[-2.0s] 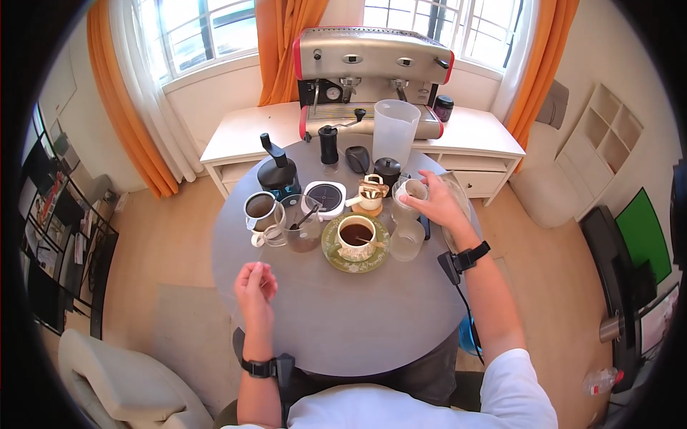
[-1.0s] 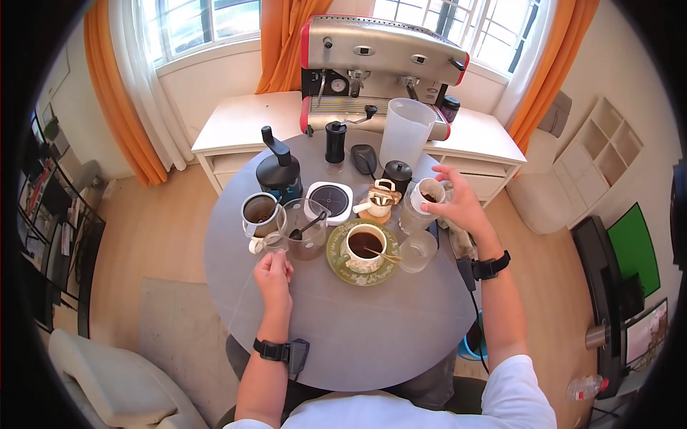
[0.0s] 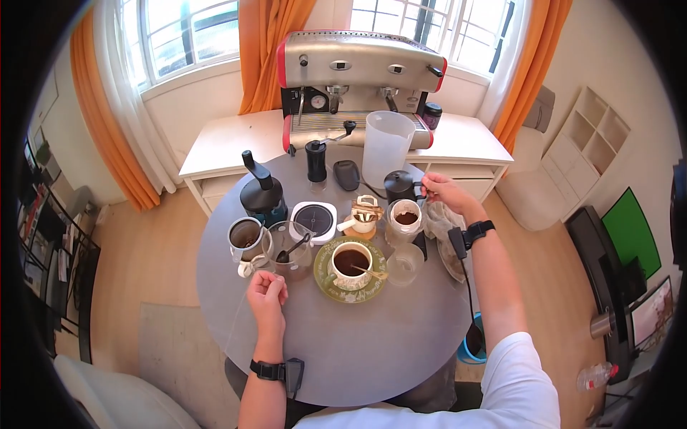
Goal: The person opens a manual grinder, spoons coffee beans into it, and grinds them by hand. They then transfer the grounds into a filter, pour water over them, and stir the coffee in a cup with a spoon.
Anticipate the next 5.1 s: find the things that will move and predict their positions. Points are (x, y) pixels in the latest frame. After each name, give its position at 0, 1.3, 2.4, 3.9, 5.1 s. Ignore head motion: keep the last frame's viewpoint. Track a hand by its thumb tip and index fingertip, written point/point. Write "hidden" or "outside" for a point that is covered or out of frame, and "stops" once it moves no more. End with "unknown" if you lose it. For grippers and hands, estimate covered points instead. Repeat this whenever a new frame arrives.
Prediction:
black gooseneck kettle: (399, 187) (434, 189) (433, 185) (434, 185) (446, 189)
right hand: (422, 180)/(424, 190) (431, 159)/(440, 160) (424, 155)/(430, 156) (424, 158)/(432, 156) (437, 163)/(444, 163)

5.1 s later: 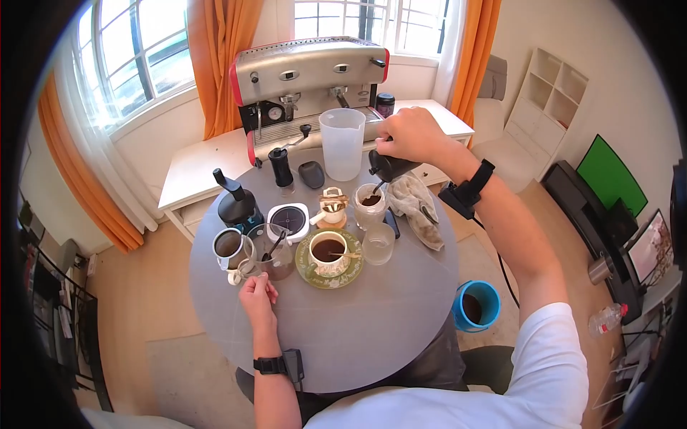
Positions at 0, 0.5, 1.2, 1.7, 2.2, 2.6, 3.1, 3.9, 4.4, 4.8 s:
black gooseneck kettle: (393, 162) (397, 162) (397, 157) (387, 161) (349, 180) stops
right hand: (383, 142)/(390, 142) (386, 140)/(393, 140) (393, 134)/(404, 136) (402, 143)/(403, 151) (367, 169)/(369, 175) (376, 165)/(373, 168) (368, 206)/(370, 169) (372, 204)/(379, 170) (365, 220)/(369, 175) (363, 224)/(367, 178)

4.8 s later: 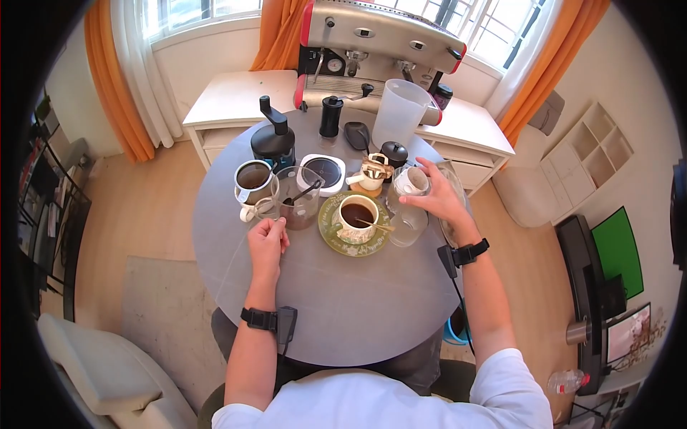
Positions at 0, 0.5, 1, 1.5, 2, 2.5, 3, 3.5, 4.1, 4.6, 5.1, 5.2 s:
right hand: (401, 201)/(418, 158) (402, 200)/(423, 160) (411, 190)/(432, 156) (409, 190)/(429, 154) (411, 192)/(436, 156) (406, 243)/(435, 203) (422, 195)/(439, 174) (411, 194)/(431, 162) (412, 195)/(429, 158) (413, 195)/(430, 161) (436, 201)/(440, 188) (436, 196)/(441, 184)

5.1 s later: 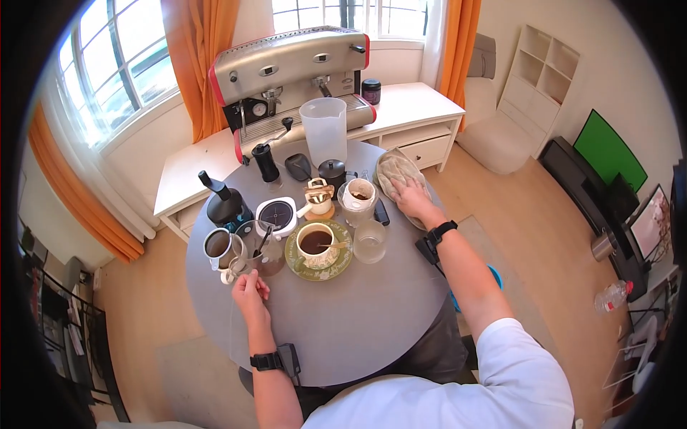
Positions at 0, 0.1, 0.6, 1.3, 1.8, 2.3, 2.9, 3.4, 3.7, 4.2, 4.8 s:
black handheld milk frother: (381, 212) (381, 212) (381, 212) (381, 212) (381, 212) (381, 212) (381, 212) (381, 212) (379, 208) (400, 181) (405, 128)
right hand: (391, 195)/(392, 181) (391, 190)/(392, 176) (365, 199)/(370, 173) (353, 203)/(359, 167) (355, 203)/(359, 167) (355, 202)/(359, 164) (356, 201)/(364, 163) (384, 206)/(390, 191) (376, 223)/(389, 209) (414, 182)/(405, 183) (414, 124)/(417, 125)

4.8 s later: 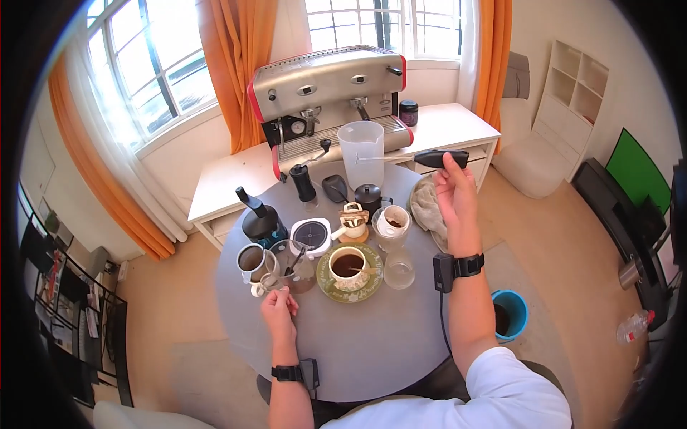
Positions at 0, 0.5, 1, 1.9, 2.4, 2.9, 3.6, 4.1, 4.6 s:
black handheld milk frother: (440, 160) (455, 153) (430, 158) (412, 166) stops
right hand: (448, 156)/(451, 157) (443, 144)/(451, 142) (408, 164)/(418, 160) (391, 177)/(405, 178) (391, 178)/(399, 169) stops

